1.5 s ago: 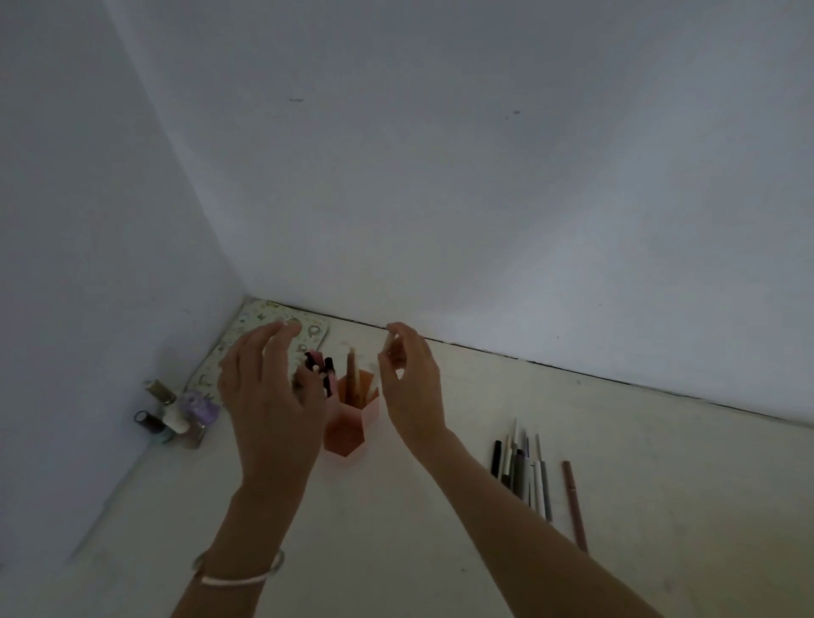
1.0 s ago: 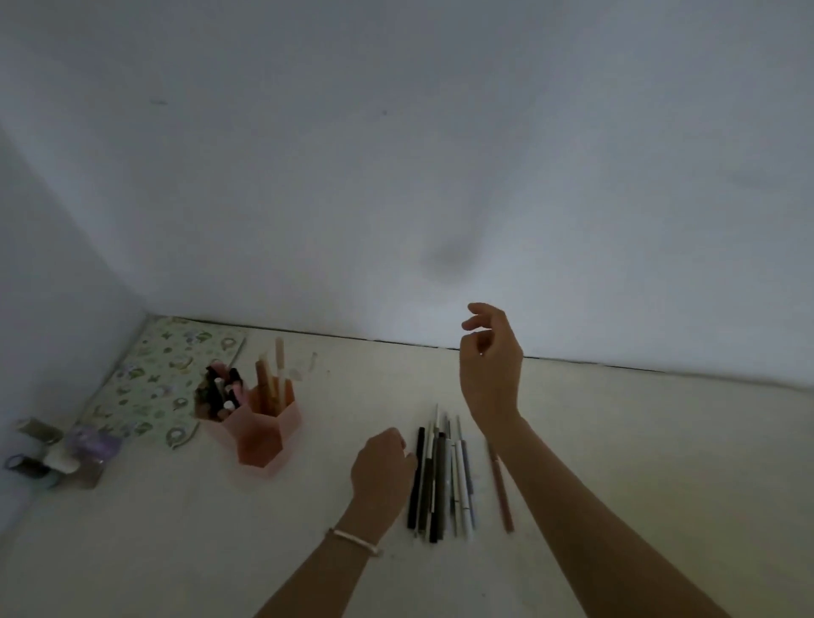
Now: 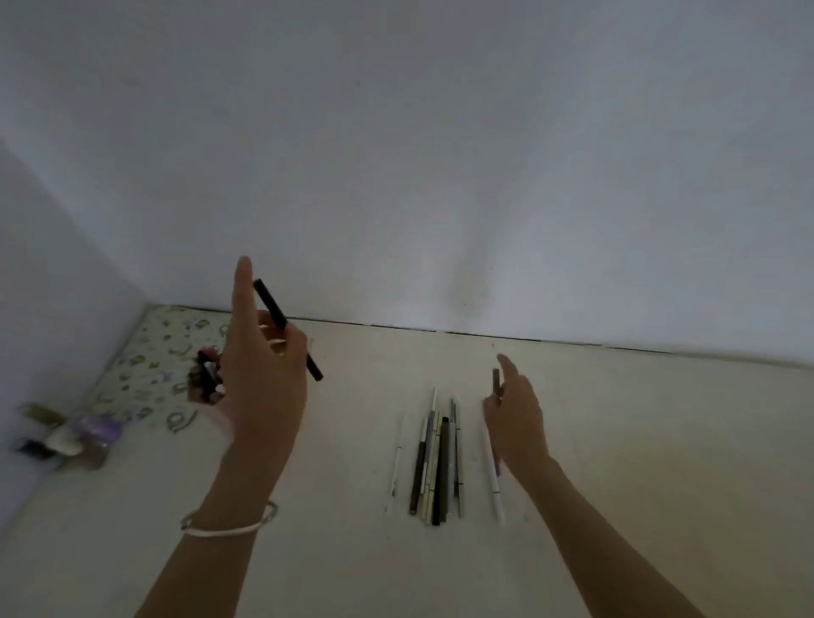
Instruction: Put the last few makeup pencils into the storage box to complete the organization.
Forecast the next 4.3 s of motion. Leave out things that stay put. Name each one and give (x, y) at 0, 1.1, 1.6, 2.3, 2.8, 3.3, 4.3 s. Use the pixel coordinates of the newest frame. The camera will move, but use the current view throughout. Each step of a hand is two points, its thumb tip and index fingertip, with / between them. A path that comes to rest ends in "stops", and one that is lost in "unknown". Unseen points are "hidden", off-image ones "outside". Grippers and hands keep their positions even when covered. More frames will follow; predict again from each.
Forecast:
black makeup pencil: (287, 330) (262, 368) stops
slim white makeup pencil: (397, 465) (397, 465) (397, 465) (361, 365) (241, 360) (242, 375) (242, 375)
slim gray pencil with pale ends: (473, 447) (473, 447) (473, 447) (511, 452) (382, 318) (293, 343) (283, 360)
left hand: (288, 322)/(241, 262) (258, 384)/(262, 362) (406, 465)/(391, 454) (373, 376)/(364, 362) (241, 358)/(223, 330) (184, 355)/(167, 318) (421, 436)/(413, 433)
right hand: (494, 396)/(501, 357) (316, 345)/(312, 309) (510, 347)/(506, 312) (493, 406)/(499, 419) (408, 276)/(423, 250) (316, 314)/(318, 299) (543, 374)/(533, 350)

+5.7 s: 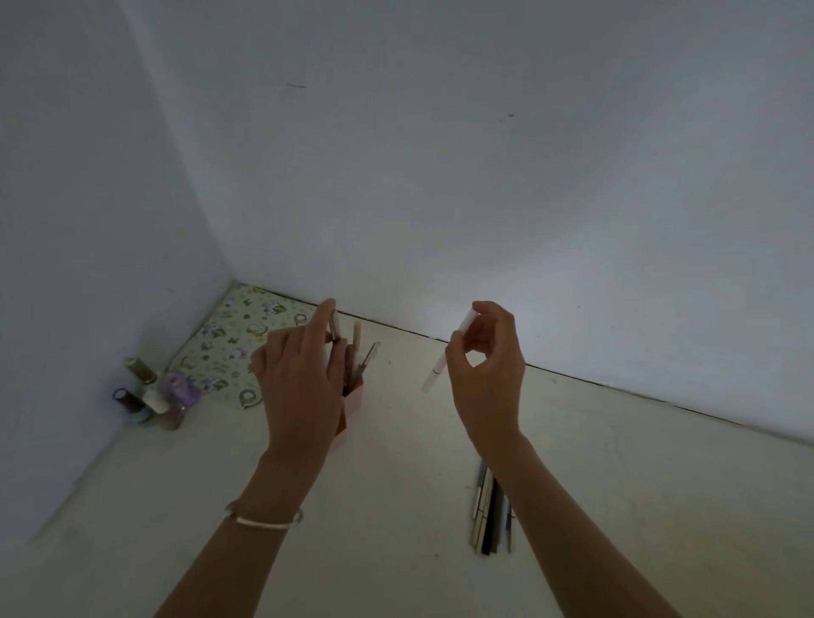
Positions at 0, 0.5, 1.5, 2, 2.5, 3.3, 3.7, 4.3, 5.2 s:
white makeup pencil with thin band: (449, 352) (395, 338) (355, 370) (355, 370) hidden hidden hidden hidden hidden
slim taupe pencil with silver ends: hidden hidden (490, 447) (457, 366) (370, 360) (328, 354) (329, 369) hidden hidden
cream makeup pencil: (513, 506) (513, 506) (513, 506) (513, 506) (525, 507) (451, 350) (368, 357) hidden hidden
dark brown makeup pencil: hidden hidden hidden (447, 486) (447, 486) (447, 486) (447, 486) (447, 486) (495, 394)
left hand: (338, 344)/(323, 308) (278, 354)/(275, 322) (479, 456)/(476, 450) (465, 386)/(467, 383) (372, 349)/(360, 324) (334, 358)/(326, 332) (298, 344)/(296, 312) (457, 432)/(445, 423) (471, 372)/(479, 322)
right hand: (457, 337)/(471, 310) (400, 332)/(412, 309) (610, 427)/(605, 400) (540, 442)/(539, 436) (527, 447)/(527, 460) (495, 314)/(500, 304) (380, 334)/(381, 327) (549, 370)/(538, 349) (600, 486)/(616, 463)

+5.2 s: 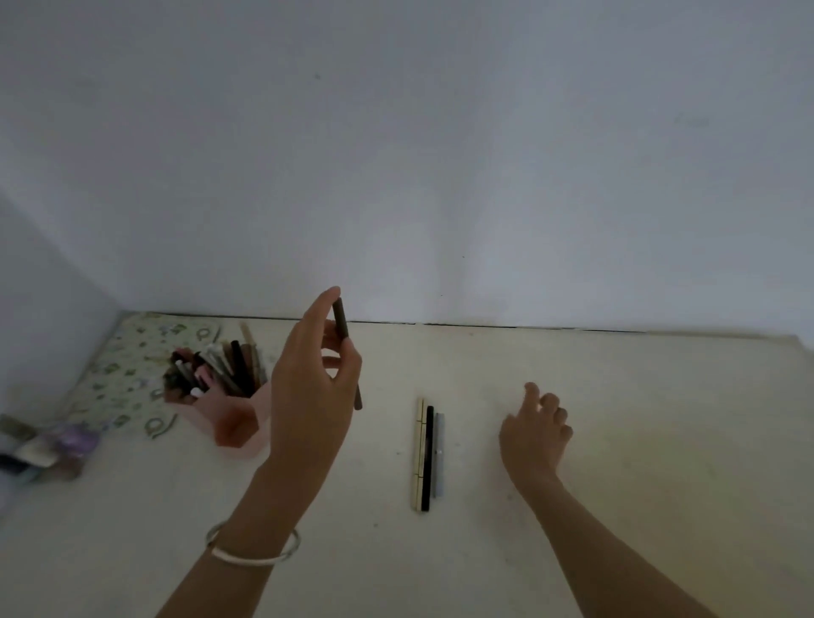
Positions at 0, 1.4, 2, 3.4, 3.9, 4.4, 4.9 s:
pale gold double-ended pencil: (417, 454) (417, 454) (417, 454) (218, 322) (209, 360) hidden hidden
thick silver makeup pencil: (439, 456) (439, 456) (439, 456) (421, 370) (360, 353) (247, 359) (245, 385)
left hand: (344, 339)/(336, 289) (129, 376)/(109, 332) (406, 407)/(400, 401) (229, 309)/(180, 259) (230, 365)/(210, 351) (47, 380)/outside (344, 383)/(352, 370)
right hand: (520, 419)/(531, 395) (258, 356)/(254, 335) (456, 328)/(451, 291) (426, 352)/(430, 331) (369, 332)/(370, 307) (242, 353)/(240, 330) (391, 318)/(384, 286)

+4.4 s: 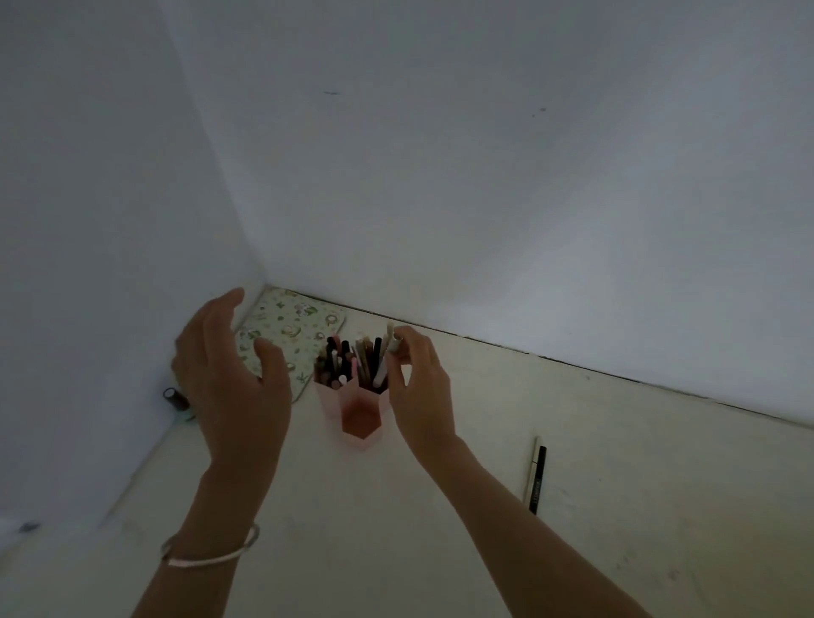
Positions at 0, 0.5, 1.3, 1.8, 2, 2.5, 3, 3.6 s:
thick silver makeup pencil: (385, 357) (371, 379) stops
pale gold double-ended pencil: (532, 477) (532, 477) (548, 484) (532, 325) (474, 341) (372, 360) stops
long black makeup pencil: (538, 482) (538, 482) (538, 482) (538, 482) (530, 463) (469, 345) (429, 354) (382, 368)
left hand: (258, 347)/(233, 297) (485, 406)/(494, 394) (551, 491)/(537, 486) (524, 315)/(518, 308) (464, 327)/(433, 269) (366, 350)/(346, 306) (352, 329)/(328, 286) (299, 325)/(269, 266)
right hand: (392, 353)/(394, 331) (542, 351)/(543, 318) (670, 460)/(663, 433) (536, 461)/(547, 438) (528, 435)/(531, 402) (475, 334)/(502, 296) (438, 347)/(464, 317) (402, 380)/(391, 341)

